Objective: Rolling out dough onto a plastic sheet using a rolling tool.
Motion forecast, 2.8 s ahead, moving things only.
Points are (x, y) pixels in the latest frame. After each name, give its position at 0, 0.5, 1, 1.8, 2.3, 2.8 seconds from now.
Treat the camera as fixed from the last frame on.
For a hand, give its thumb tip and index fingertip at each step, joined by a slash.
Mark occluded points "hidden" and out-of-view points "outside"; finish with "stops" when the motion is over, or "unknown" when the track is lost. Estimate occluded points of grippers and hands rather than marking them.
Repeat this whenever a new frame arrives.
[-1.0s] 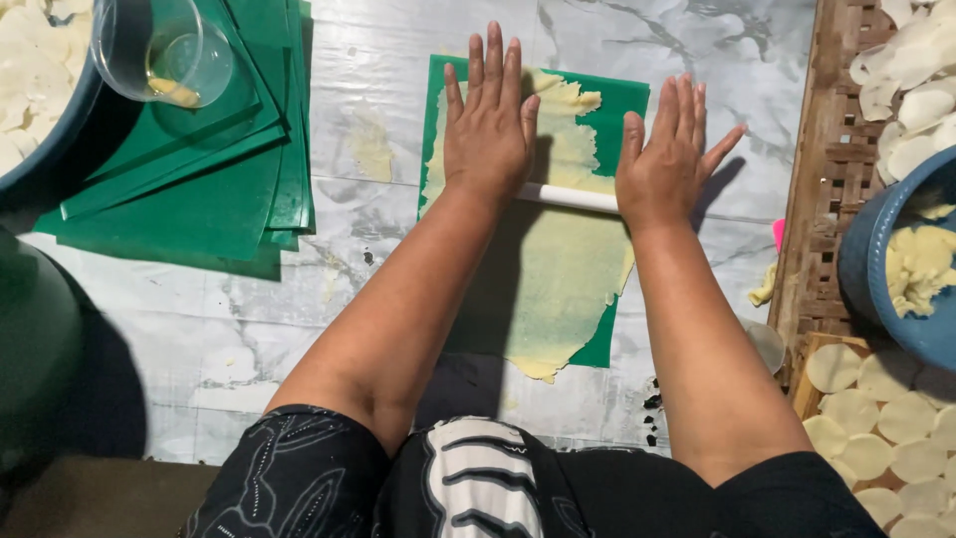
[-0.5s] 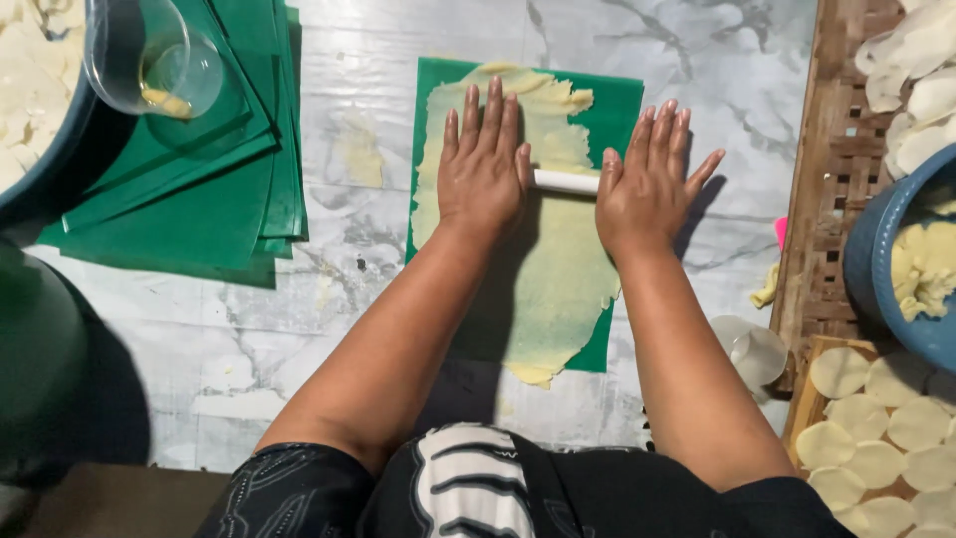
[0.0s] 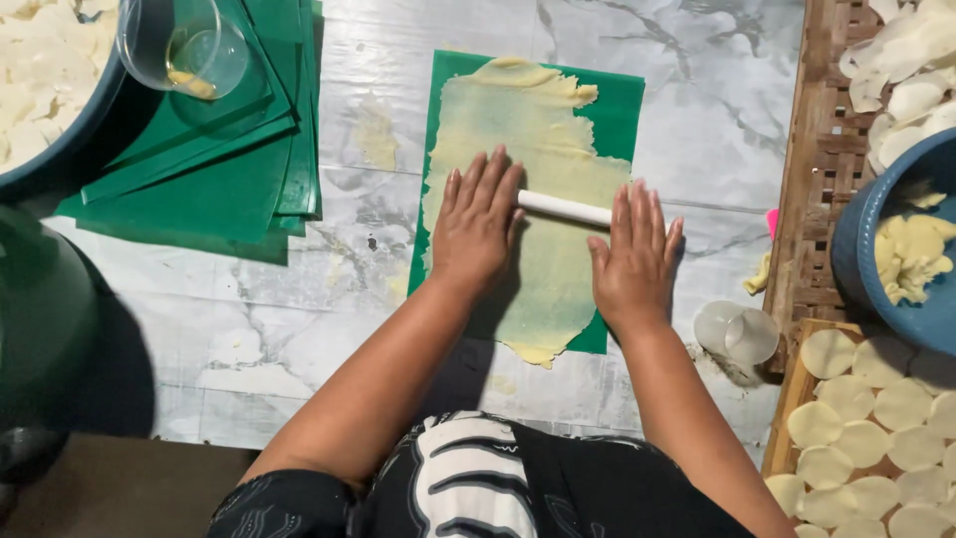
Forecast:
white rolling pin: (550, 205) (561, 237) (550, 208) (554, 131) (548, 137) (556, 88)
left hand: (523, 213)/(517, 164) (547, 195)/(528, 148) (506, 207)/(516, 186) (534, 124)/(527, 63) (506, 155)/(522, 129) (533, 82)/(531, 37)
right hand: (590, 237)/(622, 189) (609, 201)/(639, 160) (580, 237)/(599, 198) (595, 85)/(592, 53) (581, 93)/(577, 100) (601, 75)/(629, 30)

